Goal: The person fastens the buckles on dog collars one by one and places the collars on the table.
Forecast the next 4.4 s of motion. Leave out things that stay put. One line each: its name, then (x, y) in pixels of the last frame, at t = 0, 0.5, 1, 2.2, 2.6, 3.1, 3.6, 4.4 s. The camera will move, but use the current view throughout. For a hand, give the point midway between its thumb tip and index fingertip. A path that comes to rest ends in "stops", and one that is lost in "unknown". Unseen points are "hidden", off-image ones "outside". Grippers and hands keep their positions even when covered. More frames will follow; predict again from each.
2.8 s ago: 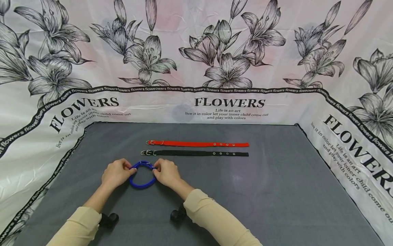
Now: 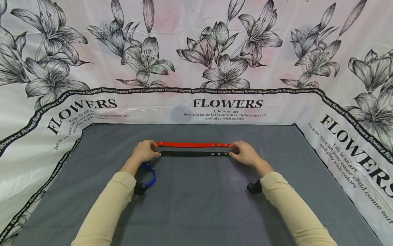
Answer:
left hand: (163, 150) (163, 154) (161, 155) (159, 146) (156, 146) (154, 145) (156, 144) (164, 132)
right hand: (232, 151) (234, 154) (235, 155) (236, 146) (238, 146) (238, 146) (236, 142) (230, 135)

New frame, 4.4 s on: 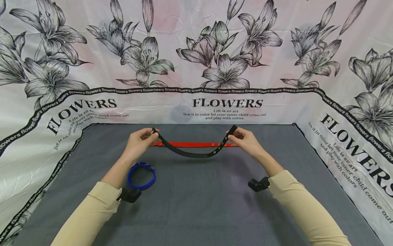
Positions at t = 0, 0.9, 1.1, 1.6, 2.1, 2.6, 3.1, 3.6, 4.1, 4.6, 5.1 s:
black dog collar: (194, 155) (195, 170) (195, 173) (195, 175) (196, 175) (196, 176) (196, 176) (197, 175) (195, 178) (195, 175) (195, 180)
left hand: (163, 132) (180, 132) (182, 134) (184, 139) (190, 142) (194, 146) (194, 144) (194, 143) (192, 140) stops
right hand: (229, 135) (212, 140) (209, 142) (203, 147) (201, 149) (200, 149) (199, 149) (198, 145) stops

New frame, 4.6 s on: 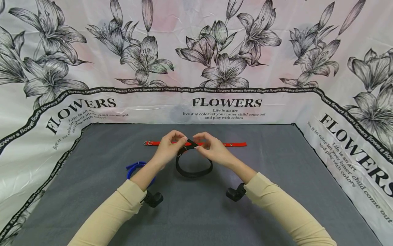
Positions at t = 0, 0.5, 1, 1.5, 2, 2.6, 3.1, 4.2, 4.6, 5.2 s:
black dog collar: (194, 175) (194, 180) (195, 181) (191, 177) (188, 177) stops
left hand: (189, 138) (191, 140) (194, 143) (192, 145) (192, 144) (192, 144) (191, 144) (181, 136) (185, 138) (186, 138)

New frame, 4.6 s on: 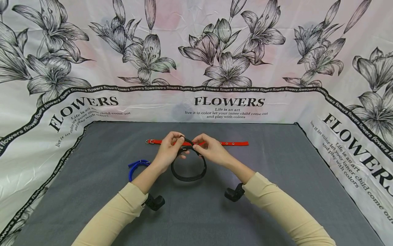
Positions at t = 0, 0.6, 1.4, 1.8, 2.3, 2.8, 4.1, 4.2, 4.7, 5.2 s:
left hand: (187, 137) (189, 137) (195, 145) (196, 146) (196, 145) (193, 146) (193, 144) stops

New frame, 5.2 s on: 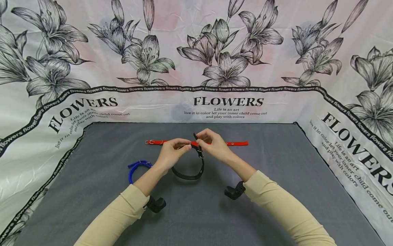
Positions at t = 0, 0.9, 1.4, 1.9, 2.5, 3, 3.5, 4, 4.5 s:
left hand: (194, 144) (195, 142) (196, 143) (193, 142) (194, 143) (194, 144) (190, 141) (187, 139) (185, 144)
right hand: (200, 139) (201, 146) (200, 147) (200, 142) (200, 147) (198, 147) (198, 152) (200, 151) (201, 149)

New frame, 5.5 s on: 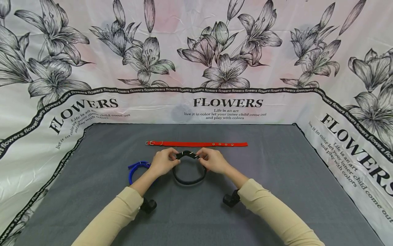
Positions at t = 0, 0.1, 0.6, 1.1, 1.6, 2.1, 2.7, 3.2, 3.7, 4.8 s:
left hand: (183, 157) (183, 158) (185, 160) (186, 161) (185, 158) (179, 148) (172, 143) (168, 140) (167, 142) (164, 144)
right hand: (201, 157) (201, 158) (201, 159) (202, 161) (204, 158) (211, 151) (227, 142) (232, 141) (232, 143) (234, 145)

